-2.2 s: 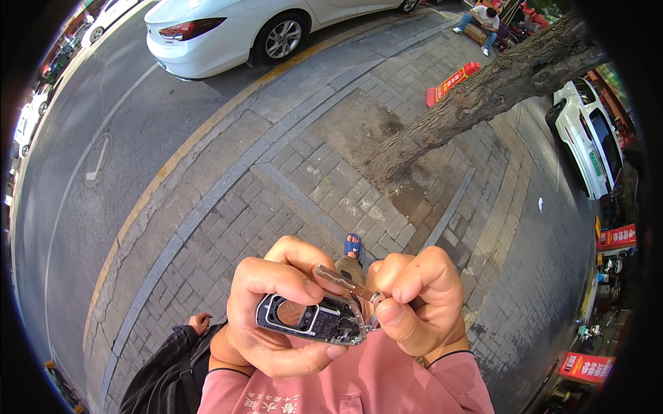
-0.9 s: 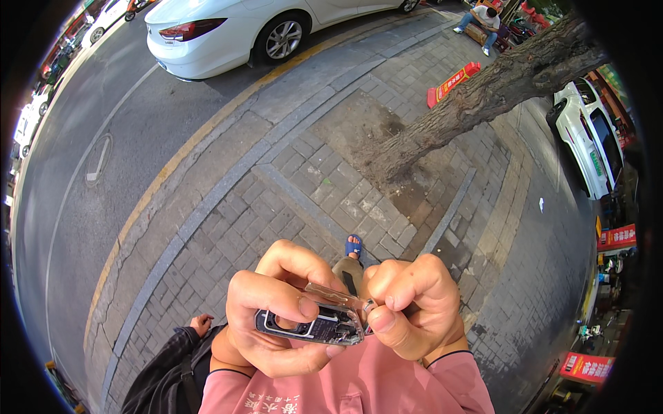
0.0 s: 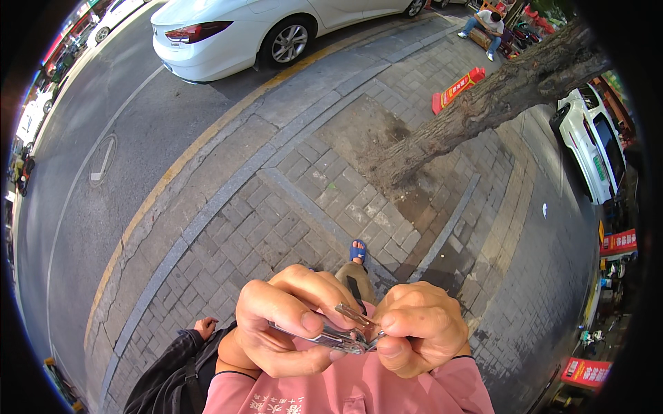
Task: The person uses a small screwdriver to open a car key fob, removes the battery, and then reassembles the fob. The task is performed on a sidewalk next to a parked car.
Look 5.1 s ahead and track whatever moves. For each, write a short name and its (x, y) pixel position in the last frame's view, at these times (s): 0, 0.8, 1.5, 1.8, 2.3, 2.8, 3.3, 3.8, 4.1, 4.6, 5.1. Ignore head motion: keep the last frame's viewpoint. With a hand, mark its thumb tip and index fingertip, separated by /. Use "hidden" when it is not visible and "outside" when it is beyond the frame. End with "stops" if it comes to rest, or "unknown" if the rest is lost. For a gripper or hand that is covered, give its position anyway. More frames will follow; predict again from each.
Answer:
black and silver car key fob: (319, 336) (290, 316) (297, 338) (296, 315) (297, 317) (314, 323) (313, 334) (307, 339) (317, 323) (321, 327) (324, 327)
metal key blade: (359, 319) (338, 390) (334, 344) (341, 284) (339, 276) (367, 268) (375, 296) (372, 295) (345, 297) (354, 314) (361, 311)
black key fob cover: hidden hidden hidden (382, 318) (388, 319) (400, 318) (415, 301) (406, 304) (401, 305) (398, 304) (405, 304)
left hand: (339, 350)/(306, 323) (335, 320)/(260, 300) (335, 347)/(266, 324) (330, 332)/(272, 290) (328, 336)/(272, 289) (339, 340)/(293, 300) (336, 344)/(290, 318) (328, 352)/(285, 323) (339, 347)/(306, 296) (345, 350)/(318, 301) (353, 358)/(319, 301)
right hand: (374, 339)/(379, 318) (365, 387)/(359, 382) (351, 351)/(348, 347) (359, 277)/(351, 270) (367, 273)/(337, 267) (381, 277)/(353, 266) (388, 310)/(372, 288) (394, 313)/(378, 306) (367, 335)/(358, 322) (368, 338)/(364, 331) (375, 345)/(367, 331)

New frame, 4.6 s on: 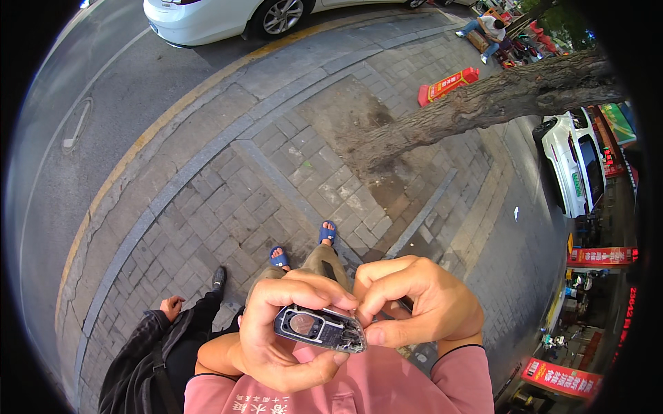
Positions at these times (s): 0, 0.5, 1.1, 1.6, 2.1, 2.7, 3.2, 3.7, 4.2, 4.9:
black and silver car key fob: (319, 329) (323, 329) (323, 323) (323, 320) (325, 319) (328, 323) (305, 321) (311, 320) (316, 312) (328, 317)
metal key blade: (354, 313) (362, 309) hidden hidden hidden hidden (379, 285) (373, 314) (356, 303) (354, 306)
black key fob cover: (404, 303) (410, 303) (408, 296) (401, 297) (399, 296) (398, 301) (433, 299) (426, 305) (408, 301) hidden
left hand: (343, 352)/(319, 300) (352, 360)/(322, 300) (351, 356)/(325, 295) (350, 352)/(328, 293) (350, 352)/(330, 290) (351, 358)/(336, 293) (336, 348)/(294, 293) (340, 345)/(306, 294) (344, 331)/(312, 290) (355, 335)/(334, 296)
right hand: (371, 340)/(365, 332) (378, 347)/(368, 331) (380, 338)/(369, 328) (376, 339)/(371, 328) (377, 334)/(371, 324) (375, 339)/(364, 323) (400, 329)/(390, 311) (394, 323)/(374, 311) (369, 320)/(359, 301) (366, 317)/(369, 319)

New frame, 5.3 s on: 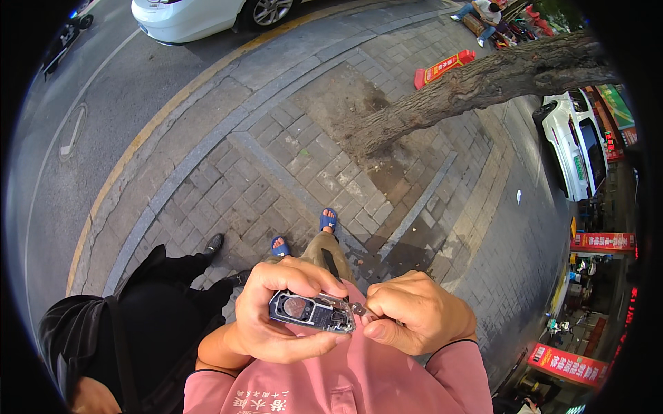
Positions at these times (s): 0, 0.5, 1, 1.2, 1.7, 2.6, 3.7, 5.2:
black and silver car key fob: (312, 312) (316, 323) (320, 317) (321, 316) (321, 318) (326, 322) (323, 339) (324, 324)
metal key blade: (351, 307) (353, 310) (356, 294) (357, 292) (356, 299) (361, 305) (361, 329) (371, 318)
left hand: (339, 338)/(313, 289) (338, 341)/(318, 303) (354, 330)/(330, 288) (355, 327)/(329, 285) (355, 330)/(330, 285) (361, 346)/(330, 287) (354, 375)/(338, 315) (356, 374)/(343, 308)
right hand: (363, 331)/(373, 320) (365, 337)/(363, 311) (372, 312)/(349, 281) (372, 309)/(349, 277) (375, 313)/(347, 286) (382, 318)/(354, 296) (365, 348)/(369, 341) (367, 335)/(385, 328)

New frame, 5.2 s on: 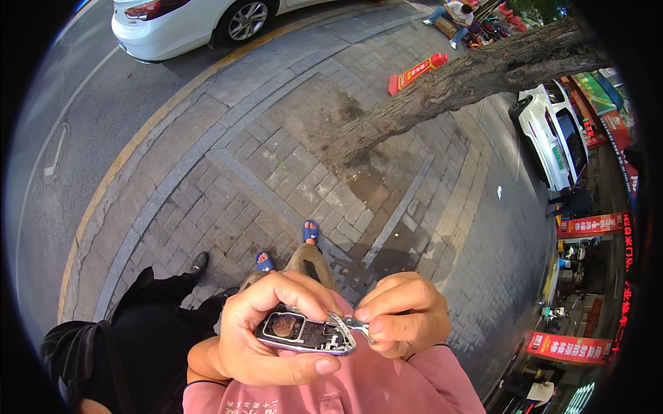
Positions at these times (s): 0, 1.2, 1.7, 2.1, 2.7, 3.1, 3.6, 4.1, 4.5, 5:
black and silver car key fob: (305, 331) (318, 358) (314, 353) (313, 345) (301, 335) (299, 332) (302, 336) (312, 341) (314, 343) (321, 350)
metal key blade: (350, 323) (351, 341) (347, 336) (343, 326) (338, 318) (338, 317) (341, 322) (349, 324) (351, 325) (358, 331)
left hand: (340, 377)/(321, 315) (353, 364)/(320, 355) (346, 358)/(310, 356) (347, 348)/(310, 334) (333, 346)/(294, 318) (331, 344)/(297, 310) (333, 348)/(305, 316) (339, 353)/(315, 323) (345, 353)/(313, 324) (355, 351)/(326, 331)
right hand: (349, 340)/(364, 331) (368, 352)/(388, 337) (355, 351)/(375, 343) (345, 341)/(372, 339) (337, 333)/(368, 330) (337, 332)/(361, 334) (348, 339)/(373, 331) (358, 335)/(379, 327) (362, 338)/(380, 332) (366, 342)/(390, 331)

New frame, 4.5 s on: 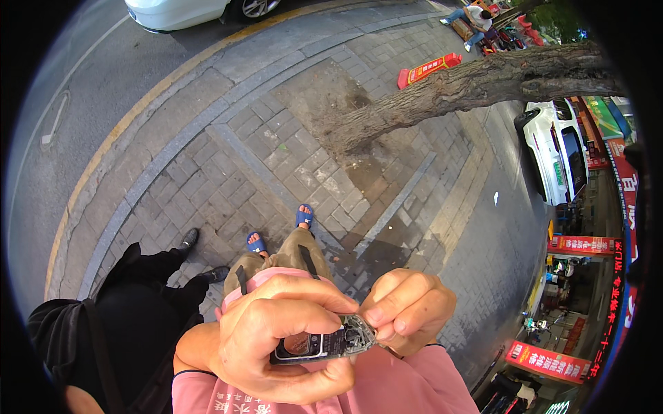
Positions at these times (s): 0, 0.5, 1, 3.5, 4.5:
black and silver car key fob: (322, 341) (330, 349) (337, 353) (312, 342) (310, 340)
metal key blade: (360, 321) (368, 328) (372, 330) hidden (350, 326)
left hand: (352, 351)/(325, 321) (364, 349)/(342, 329) (366, 350)/(351, 334) (340, 356)/(314, 332) (336, 355)/(306, 332)
right hand: (371, 335)/(392, 330) (376, 340)/(401, 329) (373, 350)/(399, 331) unknown

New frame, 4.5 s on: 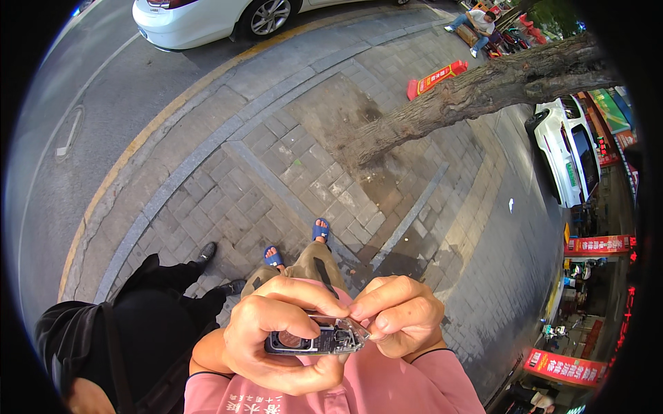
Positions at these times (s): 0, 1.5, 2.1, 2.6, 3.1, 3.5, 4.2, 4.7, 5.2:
black and silver car key fob: (316, 337) (237, 252) (278, 288) (291, 318) (311, 323) (296, 294) (302, 298) (280, 294) (287, 292)
metal key blade: (354, 326) (264, 223) hidden hidden hidden (301, 261) (308, 250) (298, 264) (302, 254)
black key fob cover: hidden hidden hidden hidden hidden (343, 224) (341, 218) (341, 214) (346, 210)
left hand: (340, 354)/(311, 328) (270, 266)/(203, 233) (313, 278)/(240, 270) (332, 308)/(271, 310) (349, 309)/(287, 326) (322, 301)/(272, 270) (342, 293)/(269, 255) (298, 282)/(273, 267) (313, 286)/(276, 262)
right hand: (361, 335)/(373, 326) (273, 221)/(295, 234) (316, 255)/(292, 234) (330, 280)/(309, 275) (352, 279)/(338, 282) (324, 273)/(295, 247) (316, 240)/(318, 252) (320, 267)/(304, 257) (312, 257)/(327, 240)

